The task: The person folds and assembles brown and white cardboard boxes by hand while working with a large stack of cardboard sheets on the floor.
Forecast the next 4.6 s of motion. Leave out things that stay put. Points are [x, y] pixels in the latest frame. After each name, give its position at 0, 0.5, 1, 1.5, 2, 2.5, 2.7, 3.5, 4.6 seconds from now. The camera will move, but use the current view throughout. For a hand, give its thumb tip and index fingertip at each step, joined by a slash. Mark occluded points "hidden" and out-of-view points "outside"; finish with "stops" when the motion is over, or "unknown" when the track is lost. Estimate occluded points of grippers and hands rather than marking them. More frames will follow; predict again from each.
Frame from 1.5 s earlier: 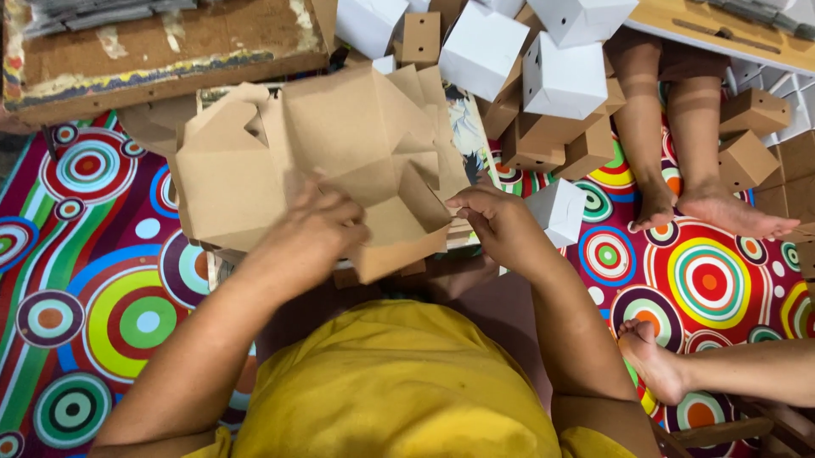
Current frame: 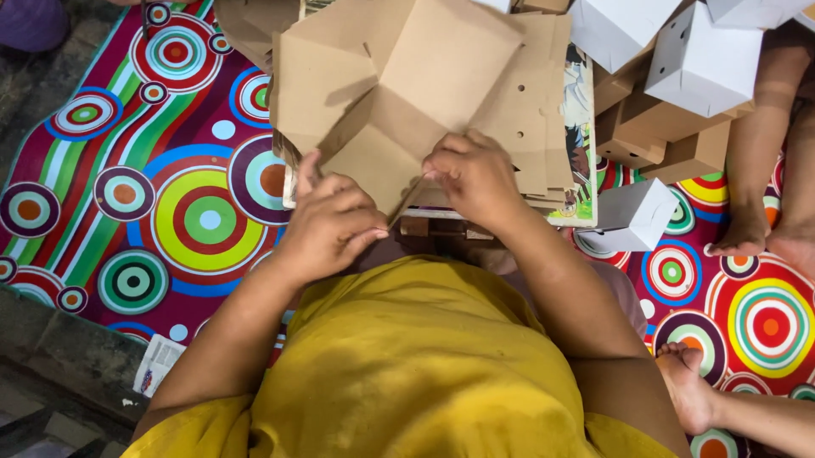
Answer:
brown cardboard box: [382, 140] [390, 136] [377, 119] [477, 120] [473, 87] [470, 95] [463, 88] [421, 87] [421, 87]
brown cardboard box: [694, 153] [694, 153] [694, 153] [694, 153] [694, 153] [694, 153] [694, 153] [694, 153] [810, 154]
left hand: [389, 228]/[384, 228] [393, 209]/[387, 205] [390, 207]/[386, 203] [449, 224]/[464, 207] [434, 102]/[448, 81] [483, 131]/[467, 141] [468, 130]/[466, 133] [394, 131]/[382, 131] [492, 167]/[485, 122]
right hand: [427, 171]/[433, 176] [434, 165]/[438, 171] [412, 172]/[415, 178] [581, 114]/[560, 101] [484, 152]/[477, 152] [508, 145]/[507, 148] [546, 133]/[545, 139] [527, 185]/[520, 168] [802, 198]/[792, 190]

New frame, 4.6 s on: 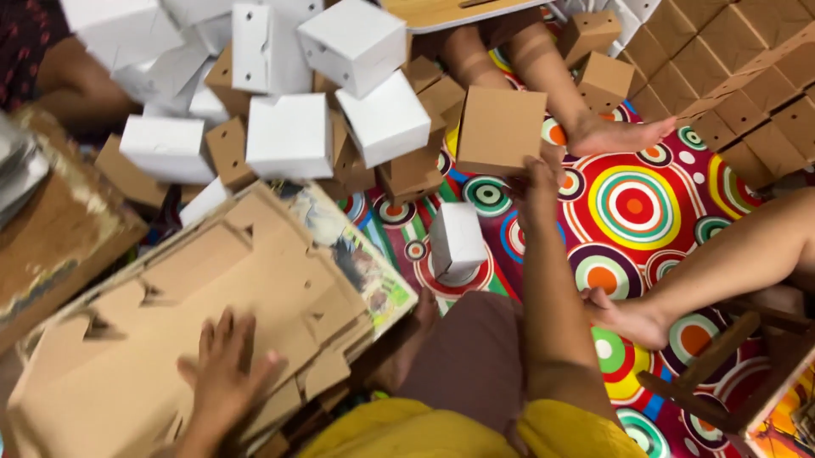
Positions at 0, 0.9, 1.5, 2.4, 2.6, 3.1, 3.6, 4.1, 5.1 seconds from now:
brown cardboard box: [500, 130] [255, 400] [246, 422] [189, 379] [199, 394] [152, 405] [187, 329] [206, 307] [162, 342]
left hand: [279, 356]/[250, 315] outside/[181, 400] outside outside/[111, 438] outside/[123, 449] outside outside [143, 438]/[142, 420] [256, 355]/[213, 310]
right hand: [524, 162]/[518, 156] [316, 407]/[301, 392] [310, 358]/[321, 365] outside/[241, 457] outside [229, 434]/[225, 434] [195, 418]/[202, 413] [250, 377]/[238, 379] [415, 209]/[413, 197]

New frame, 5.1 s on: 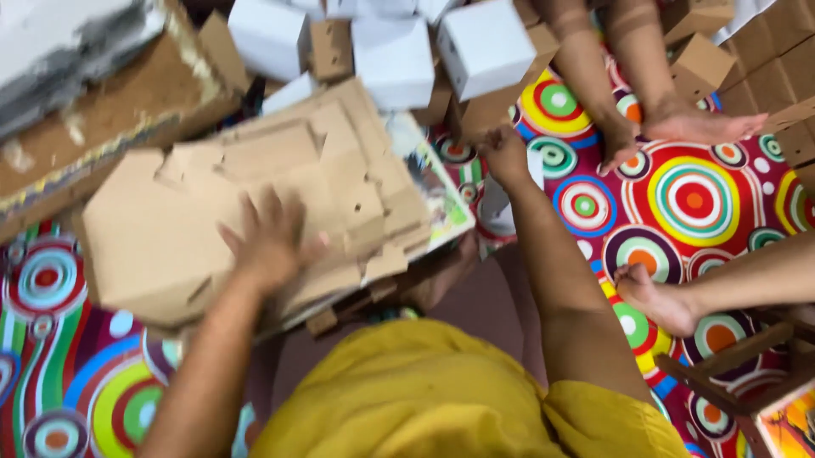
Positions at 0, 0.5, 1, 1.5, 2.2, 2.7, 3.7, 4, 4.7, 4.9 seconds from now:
brown cardboard box: [494, 108] [502, 74] [582, 78] [376, 251] [368, 258] [307, 239] [268, 250] [265, 264] [247, 302] [237, 278]
left hand: [322, 235]/[288, 189] [337, 258]/[309, 208] [334, 241]/[306, 200] [315, 263]/[332, 199] [256, 292]/[272, 213] [245, 293]/[304, 251] [265, 306]/[287, 260] [260, 323]/[272, 271] [205, 325]/[235, 274] [191, 320]/[243, 278]
right hand: [483, 144]/[483, 133] [466, 95]/[526, 63] [584, 101]/[641, 80] [397, 311]/[414, 251] [426, 276]/[443, 214] [377, 222]/[377, 178] [348, 175]/[342, 168] [345, 210]/[317, 199] [349, 189]/[323, 176] [319, 197]/[315, 201]

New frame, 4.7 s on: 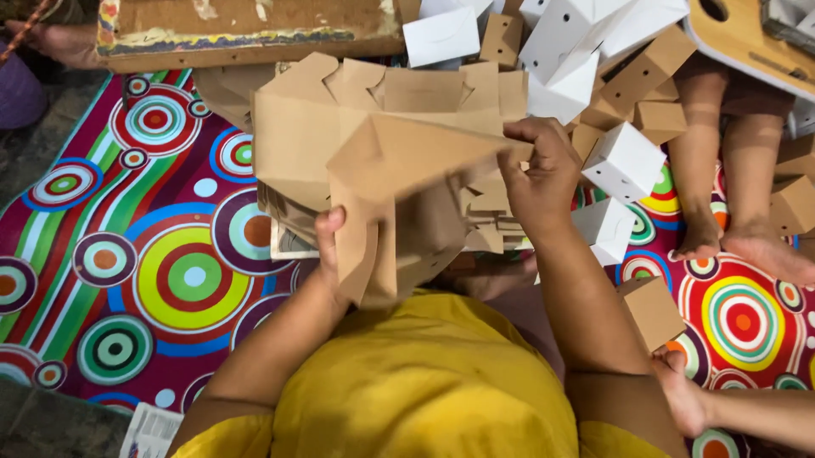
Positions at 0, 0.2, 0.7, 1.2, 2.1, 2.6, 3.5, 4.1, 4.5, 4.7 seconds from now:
brown cardboard box: [401, 204] [389, 181] [383, 175] [322, 150] [396, 132] [386, 121] stops
brown cardboard box: [585, 144] [585, 144] [585, 144] [585, 144] [585, 144] [585, 144] [598, 149] [490, 134] [470, 172] [466, 196]
left hand: [339, 209]/[377, 179] [326, 199]/[377, 187] [338, 200]/[390, 184] [287, 192]/[312, 137] [408, 165]/[414, 163] [447, 185]/[448, 163] [435, 159]/[415, 108] [448, 175]/[455, 152] [407, 213]/[430, 198] [402, 223]/[432, 214]
right hand: [524, 151]/[522, 128] [507, 144]/[528, 142] [494, 152]/[491, 137] [498, 146]/[515, 138] [442, 173]/[446, 175] [576, 171]/[568, 169] [568, 154]/[613, 159] [507, 210]/[539, 151] [527, 215]/[529, 192] [592, 175]/[648, 166]

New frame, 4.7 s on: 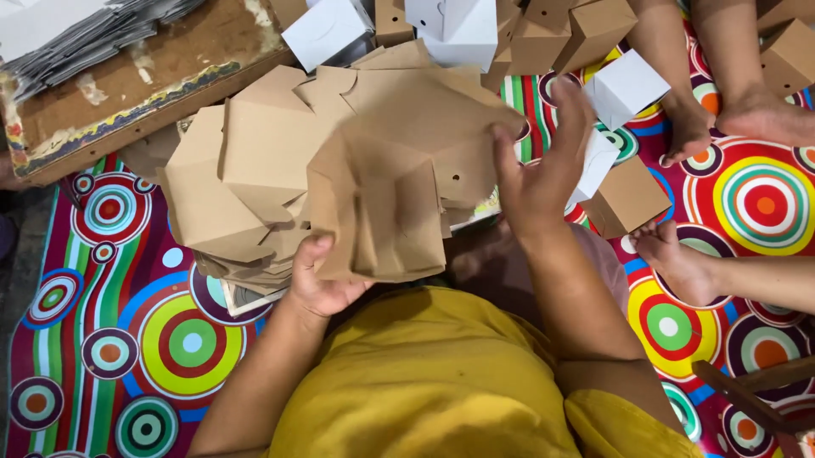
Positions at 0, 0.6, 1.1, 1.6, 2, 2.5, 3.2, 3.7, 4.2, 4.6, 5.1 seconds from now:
brown cardboard box: [382, 197] [352, 207] [339, 214] [329, 215] [306, 157] [327, 151] [305, 147] [321, 146] [215, 194] stops
brown cardboard box: [625, 197] [625, 197] [625, 197] [625, 197] [625, 197] [625, 197] [625, 197] [625, 197] [634, 186] [612, 180] [662, 103]
left hand: [330, 247]/[361, 224] [290, 254]/[356, 230] [268, 274]/[362, 234] [268, 264]/[334, 234] [346, 205]/[359, 203] [412, 200]/[405, 159] [306, 195]/[306, 191] [291, 240]/[287, 231] [364, 252]/[349, 198] [358, 256]/[343, 203] [425, 242]/[385, 146]
right hand: [492, 134]/[543, 105] [410, 209]/[418, 201] [438, 176]/[431, 168] [417, 228]/[422, 226] [346, 214]/[338, 171] [371, 190]/[368, 184] [402, 137]/[402, 136] [394, 200]/[389, 197] [609, 159]/[615, 144] [603, 190]/[640, 189] [670, 130]/[676, 117]

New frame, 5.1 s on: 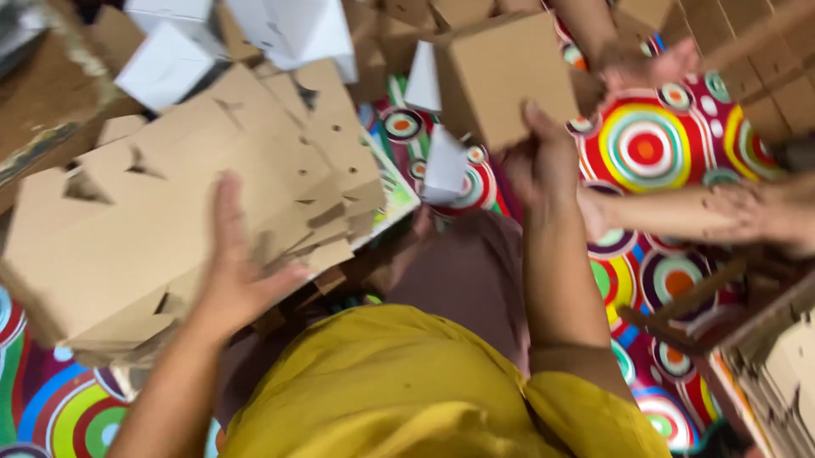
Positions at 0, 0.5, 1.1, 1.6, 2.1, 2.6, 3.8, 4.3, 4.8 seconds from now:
brown cardboard box: [507, 83] [113, 267] [108, 319] [124, 272] [125, 263] [99, 279] [211, 208] [218, 193] [47, 227]
left hand: [307, 269]/[231, 180] [228, 222]/[86, 183] [81, 224]/[43, 220] [261, 290]/[255, 289] [272, 288]/[256, 264] [300, 320]/[271, 250] [288, 230]/[285, 233] [254, 242]/[255, 245] [182, 265]/[126, 220]
right hand: [522, 107]/[527, 93] [306, 217]/[283, 214] [299, 212]/[268, 219] [282, 207]/[282, 213] [258, 245]/[269, 247] [268, 247]/[269, 244] [329, 219]/[324, 223] [361, 198]/[357, 199] [306, 148]/[296, 167]

